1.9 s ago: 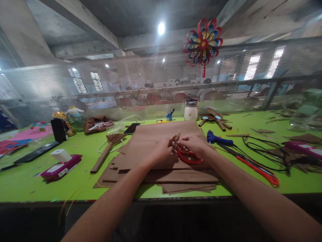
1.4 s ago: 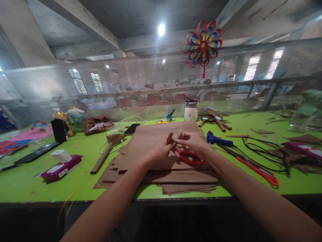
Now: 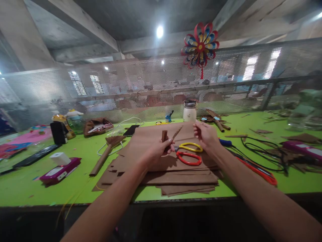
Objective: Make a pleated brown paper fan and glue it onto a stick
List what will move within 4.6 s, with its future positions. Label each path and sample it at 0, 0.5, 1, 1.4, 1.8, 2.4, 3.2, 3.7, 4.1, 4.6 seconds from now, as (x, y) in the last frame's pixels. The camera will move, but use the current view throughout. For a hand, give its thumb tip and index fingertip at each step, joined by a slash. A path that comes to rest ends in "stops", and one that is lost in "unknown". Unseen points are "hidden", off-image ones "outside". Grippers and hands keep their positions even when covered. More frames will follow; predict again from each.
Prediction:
right hand: (193, 121)/(194, 127) (177, 135)/(180, 140) (177, 136)/(179, 140) (174, 140)/(174, 143) (175, 143)/(174, 145) (173, 144)/(170, 143) (179, 138)/(175, 132) (181, 132)/(176, 134) (180, 134)/(178, 137) (178, 135)/(178, 140)

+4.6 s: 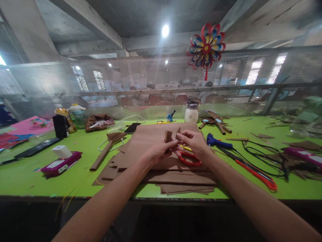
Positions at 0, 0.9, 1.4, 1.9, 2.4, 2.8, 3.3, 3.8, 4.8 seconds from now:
pleated brown paper: (170, 137) (175, 141) (170, 139) (176, 141) (176, 139) (178, 139) (175, 138) stops
left hand: (180, 142)/(182, 143) (183, 149)/(187, 150) (170, 144)/(177, 147) (177, 142)/(182, 147) (175, 138)/(177, 141) (176, 138)/(177, 141) (171, 136)/(171, 141) stops
right hand: (180, 135)/(180, 139) (182, 132)/(173, 139) (181, 134)/(180, 138) (179, 137)/(182, 140) (180, 136)/(184, 140) (178, 139)/(180, 141) (177, 140)/(180, 143) (176, 142)/(179, 145) (176, 143)/(176, 145)

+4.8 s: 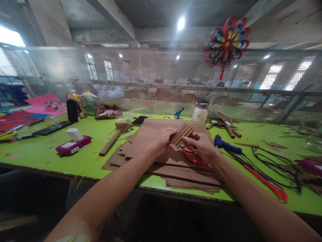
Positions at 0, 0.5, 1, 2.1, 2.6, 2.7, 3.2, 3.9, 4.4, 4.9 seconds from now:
left hand: (180, 131)/(178, 135) (181, 131)/(178, 137) (181, 131)/(180, 136) (173, 127)/(173, 132) (174, 126)/(174, 131) (175, 126)/(174, 131) (179, 126)/(178, 133) (179, 126)/(178, 133) (179, 127)/(178, 133) (175, 123)/(178, 131)
right hand: (185, 139)/(185, 141) (186, 137)/(184, 139) (186, 139)/(184, 137) (185, 140)/(186, 140) (196, 126)/(189, 134) (199, 124)/(190, 133) (208, 121)/(195, 130) (205, 122)/(194, 132) (185, 139)/(184, 142) (185, 137)/(186, 140)

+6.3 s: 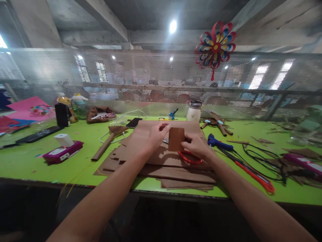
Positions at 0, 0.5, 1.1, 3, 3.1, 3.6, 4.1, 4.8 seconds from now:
pleated brown paper: (176, 139) (184, 135) (179, 124) (183, 133) (185, 135) (174, 124) (159, 117) (160, 113)
red and yellow scissors: (187, 155) (187, 155) (187, 155) (187, 155) (187, 155) (187, 155) (181, 151) (180, 143)
left hand: (171, 127)/(171, 126) (178, 136)/(177, 133) (174, 129)/(172, 129) (173, 129)/(180, 131) (175, 131)/(182, 133) (168, 124)/(172, 125) (153, 118)/(155, 119) (153, 115)/(156, 116)
right hand: (183, 144)/(178, 143) (185, 135)/(187, 137) (186, 131)/(188, 137) (189, 129)/(183, 130) (189, 129)/(183, 129) (184, 135)/(182, 138) (186, 154)/(180, 146) (173, 143)/(173, 140)

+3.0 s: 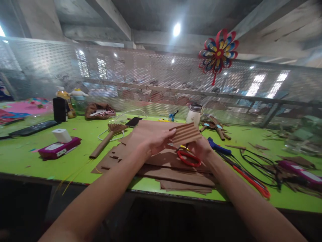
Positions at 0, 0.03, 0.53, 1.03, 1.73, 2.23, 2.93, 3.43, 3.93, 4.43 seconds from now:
pleated brown paper: (185, 134) (186, 137) (176, 126) (161, 117) (163, 114) (166, 116) (165, 115) (164, 116) (164, 116) (169, 119)
red and yellow scissors: (187, 154) (187, 154) (187, 154) (181, 153) (182, 144) (182, 143) (182, 142) (181, 142) (181, 142) (184, 140)
left hand: (175, 130)/(181, 132) (177, 132)/(183, 135) (170, 125)/(174, 126) (155, 118)/(157, 119) (156, 115)/(158, 116) (160, 116)/(163, 116) (158, 117)/(161, 116) (158, 117)/(160, 117) (159, 118)/(161, 118) (166, 121)/(168, 123)
right hand: (190, 131)/(184, 131) (190, 131)/(184, 131) (184, 136)/(182, 140) (185, 156)/(180, 148) (174, 145)/(174, 141) (174, 143)/(174, 143) (174, 143)/(174, 145) (174, 142)/(175, 146) (175, 142)/(175, 147) (177, 141)/(176, 145)

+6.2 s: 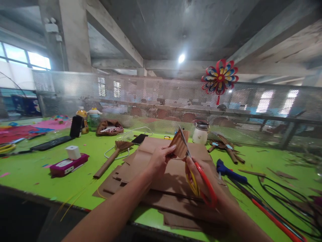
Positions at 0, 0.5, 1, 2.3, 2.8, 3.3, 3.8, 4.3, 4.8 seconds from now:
pleated brown paper: (179, 143) (179, 143) (180, 143) (180, 144) (180, 146) (182, 150) (182, 151) (184, 157) (187, 158)
red and yellow scissors: (194, 166) (195, 166) (195, 166) (195, 164) (201, 158) (201, 159) (200, 166) (208, 172) (208, 172)
left hand: (177, 147)/(180, 148) (177, 148)/(181, 148) (176, 147)/(180, 149) (178, 149)/(182, 149) (177, 150)/(183, 148) (178, 152)/(183, 150) (178, 155)/(182, 149) (181, 158)/(179, 158) (186, 159)/(186, 160)
right hand: (187, 164)/(187, 173) (188, 165)/(188, 173) (189, 163)/(187, 172) (189, 159)/(190, 169) (193, 155)/(195, 154) (197, 158)/(198, 154) (199, 165)/(199, 159) (205, 148)/(201, 146) (194, 159)/(192, 151)

